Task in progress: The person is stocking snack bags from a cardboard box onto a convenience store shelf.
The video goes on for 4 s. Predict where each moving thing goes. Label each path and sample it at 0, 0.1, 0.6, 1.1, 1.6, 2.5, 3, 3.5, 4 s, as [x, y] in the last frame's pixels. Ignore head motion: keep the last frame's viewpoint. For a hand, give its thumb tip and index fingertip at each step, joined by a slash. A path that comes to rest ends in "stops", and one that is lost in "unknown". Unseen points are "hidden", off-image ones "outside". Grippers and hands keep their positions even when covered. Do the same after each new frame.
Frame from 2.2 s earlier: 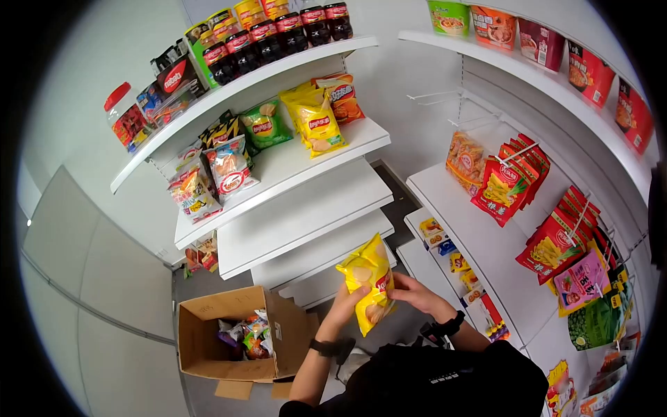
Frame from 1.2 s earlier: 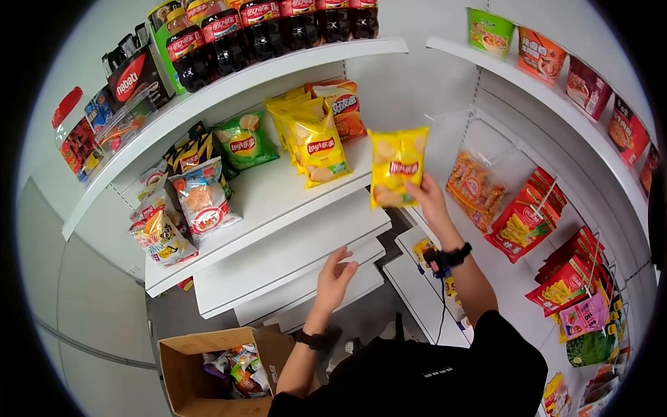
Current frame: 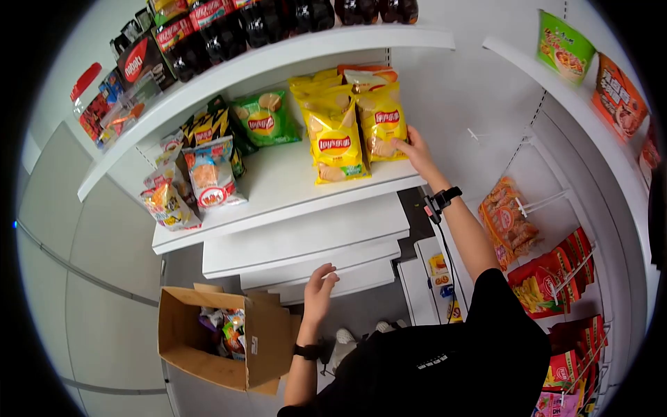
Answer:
orange snack bag with black ends: hidden hidden hidden hidden [261, 346] [261, 346] [265, 346] [228, 339] [201, 359]
left hand: [331, 276]/[331, 265] [329, 282]/[329, 272] [275, 339]/[276, 331] [235, 391]/[237, 386] [210, 387]/[214, 384] [197, 369]/[206, 369] [200, 370]/[209, 371] [201, 370]/[209, 370] [204, 365]/[210, 359]
right hand: [395, 138]/[397, 127] [394, 141]/[397, 128] [426, 178]/[431, 170] [304, 303]/[306, 299] [217, 300]/[219, 300] [240, 326]/[247, 327] [263, 339]/[268, 341] [236, 334]/[236, 335] [219, 360]/[219, 360]

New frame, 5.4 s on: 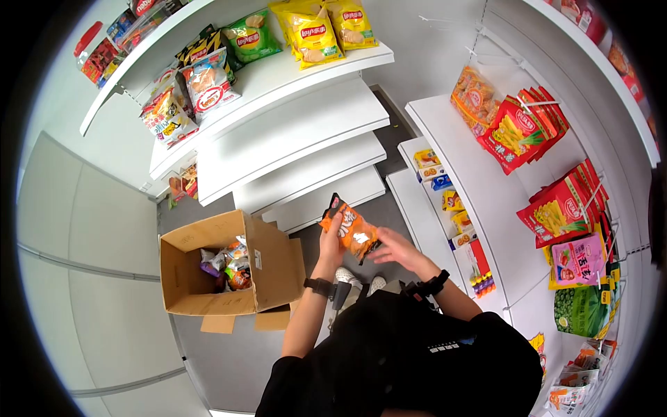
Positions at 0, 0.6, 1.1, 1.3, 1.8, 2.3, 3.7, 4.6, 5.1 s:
orange snack bag with black ends: [350, 228] [327, 194] [347, 149] [360, 111] [356, 97] [353, 86] stops
orange snack bag with black ends: hidden hidden hidden hidden hidden hidden [228, 304] [255, 269] [257, 272]
left hand: [338, 215]/[346, 212] [304, 186]/[314, 190] [319, 156]/[324, 164] [311, 148]/[316, 155] [300, 158]/[305, 162] [302, 158]/[308, 161] [233, 329]/[238, 323] [198, 307]/[207, 305] [200, 307]/[208, 305]
right hand: [381, 229]/[373, 233] [349, 199]/[348, 200] [361, 158]/[361, 158] [370, 119]/[370, 122] [361, 92]/[359, 93] [366, 89]/[365, 104] [230, 237]/[233, 245] [250, 262]/[259, 258] [252, 268]/[260, 268]

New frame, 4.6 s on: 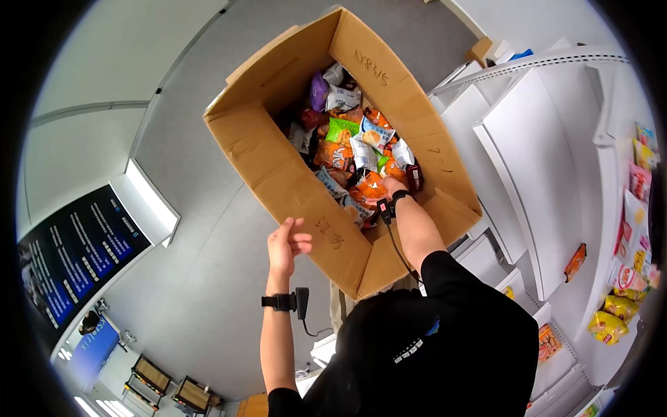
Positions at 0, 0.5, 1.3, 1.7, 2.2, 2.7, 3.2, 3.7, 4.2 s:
orange snack bag with black ends: [371, 188] [366, 187] [383, 345] [409, 402] outside [430, 415] [471, 392] [513, 357] [561, 290]
left hand: [288, 219]/[302, 223] [292, 219]/[306, 226] [362, 354]/[384, 326] [401, 405]/[415, 395] [413, 415]/[418, 409] [434, 409]/[439, 402] [472, 389]/[475, 379] [509, 353]/[511, 330] [539, 338]/[545, 318]
right hand: [378, 179]/[386, 180] [371, 183]/[372, 186] [402, 332]/[393, 332] [409, 380]/[404, 382] [410, 410]/[406, 404] [419, 410]/[419, 401] [458, 390]/[457, 381] [502, 358]/[500, 353] [554, 293]/[552, 289]

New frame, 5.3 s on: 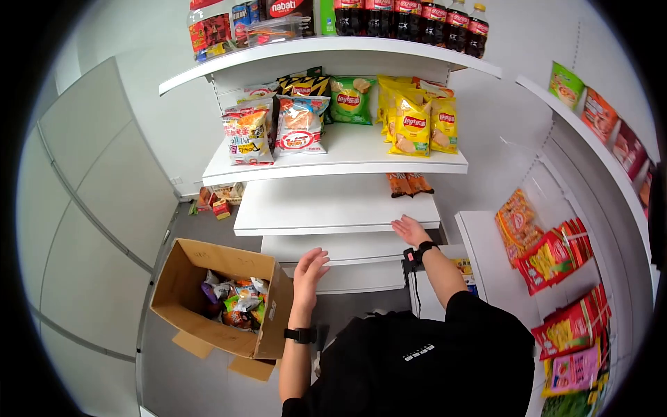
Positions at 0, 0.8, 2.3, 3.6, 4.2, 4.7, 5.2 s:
orange snack bag with black ends: hidden hidden hidden [265, 297] [210, 286] [216, 350] [342, 408]
left hand: [319, 259]/[320, 251] [294, 360]/[298, 353] [159, 372]/[167, 368] [188, 326]/[194, 326] [180, 335]/[188, 333] [202, 343]/[219, 339] [324, 393]/[330, 384]
right hand: [404, 216]/[399, 216] [395, 339]/[388, 338] [242, 342]/[240, 341] [272, 300]/[275, 302] [230, 288]/[227, 290] [245, 356]/[241, 355] [380, 416]/[376, 411]

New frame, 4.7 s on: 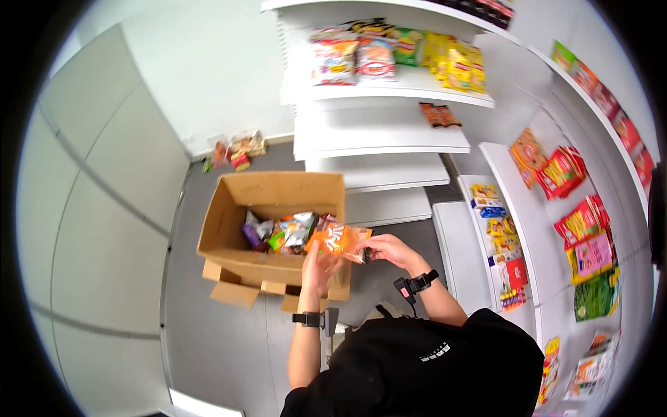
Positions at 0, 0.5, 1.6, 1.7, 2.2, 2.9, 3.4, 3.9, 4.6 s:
orange snack bag with black ends: [340, 241] [459, 259] [473, 205] [471, 202] [436, 145] [416, 115] stops
left hand: [314, 244]/[324, 241] [447, 257]/[444, 253] [450, 191]/[450, 198] [446, 188]/[445, 196] [395, 160]/[397, 164] [382, 157]/[383, 158] [392, 167]/[394, 169] [366, 234]/[372, 234] [345, 299]/[351, 295]
right hand: [369, 241]/[359, 246] [488, 272]/[482, 271] [490, 219]/[487, 218] [487, 215]/[485, 213] [445, 156]/[447, 155] [427, 127]/[423, 126] [438, 162]/[431, 161] [469, 203]/[461, 199] [452, 241]/[442, 239]

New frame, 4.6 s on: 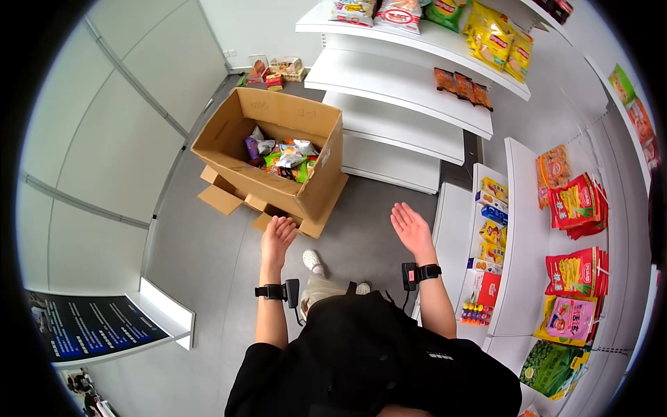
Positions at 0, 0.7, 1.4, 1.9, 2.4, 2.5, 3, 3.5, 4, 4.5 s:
orange snack bag with black ends: hidden [271, 171] [271, 171] [265, 170] [265, 157] [266, 150] [263, 153] [358, 199] [430, 263] [425, 182]
left hand: [273, 218]/[285, 218] [225, 164]/[236, 167] [229, 161]/[236, 164] [230, 162]/[237, 165] [229, 162]/[236, 164] [229, 162]/[236, 163] [245, 151]/[259, 153] [324, 166]/[340, 174] [422, 253]/[422, 256] [415, 185]/[416, 184]
right hand: [412, 210]/[403, 203] [298, 135]/[293, 139] [282, 170]/[286, 175] [276, 165]/[278, 169] [273, 151]/[273, 153] [275, 144]/[273, 148] [285, 154]/[279, 159] [395, 197]/[396, 203] [472, 249]/[468, 246] [438, 210]/[429, 210]

